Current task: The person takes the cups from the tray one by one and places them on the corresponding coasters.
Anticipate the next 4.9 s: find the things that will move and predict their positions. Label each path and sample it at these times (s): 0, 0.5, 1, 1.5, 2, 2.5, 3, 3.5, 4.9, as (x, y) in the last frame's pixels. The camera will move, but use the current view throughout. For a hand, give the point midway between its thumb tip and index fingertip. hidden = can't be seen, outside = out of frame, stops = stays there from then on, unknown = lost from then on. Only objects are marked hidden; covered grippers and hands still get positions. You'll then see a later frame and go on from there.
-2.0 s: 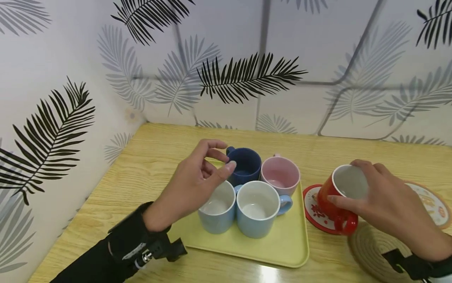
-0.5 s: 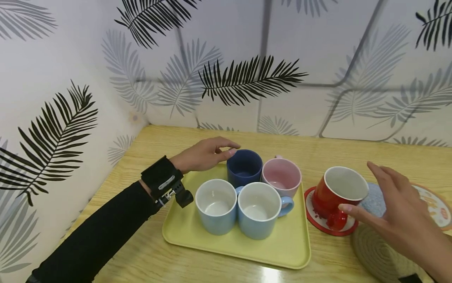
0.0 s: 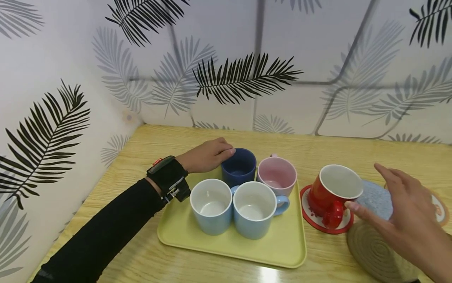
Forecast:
dark blue mug: (239, 167) (232, 165) (222, 148) (257, 136) (315, 172) (325, 185) (372, 177) (404, 172) (382, 186)
left hand: (234, 155) (217, 162) (212, 151) (257, 167) (311, 216) (327, 231) (281, 180) (236, 160) (214, 154)
right hand: (351, 180) (350, 177) (348, 171) (321, 162) (313, 156) (319, 166) unknown

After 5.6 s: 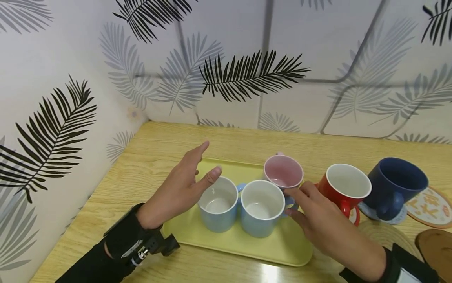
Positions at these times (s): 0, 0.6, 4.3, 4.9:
light blue mug: (262, 208) (268, 215) (439, 185) (439, 185)
right hand: (280, 200) (289, 222) (404, 168) (377, 172)

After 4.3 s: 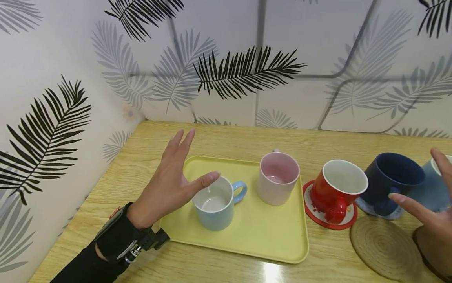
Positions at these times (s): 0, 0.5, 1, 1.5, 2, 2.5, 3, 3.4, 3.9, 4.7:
pink mug: (278, 178) (278, 178) (278, 178) (273, 179) (272, 179) (333, 200) (413, 228) (399, 239) (394, 235) (405, 239)
right hand: (401, 163) (373, 168) (289, 175) (265, 172) (264, 171) unknown

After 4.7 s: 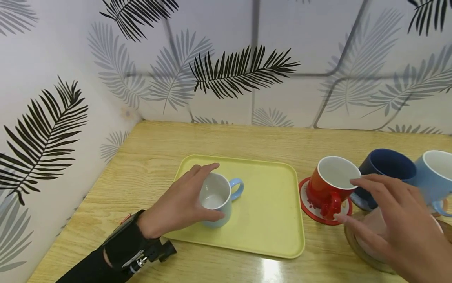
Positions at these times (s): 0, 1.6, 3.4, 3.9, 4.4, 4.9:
light blue mug: (215, 200) (253, 201) (450, 242) stops
left hand: (223, 185) (218, 168) (214, 156) (213, 156) (205, 156) (198, 158)
right hand: (334, 196) (279, 211) unknown

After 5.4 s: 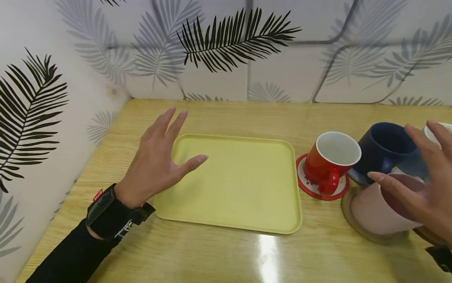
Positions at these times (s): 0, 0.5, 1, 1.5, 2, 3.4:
right hand: (384, 149) (392, 141) (395, 142) (390, 146) (393, 144) (389, 147)

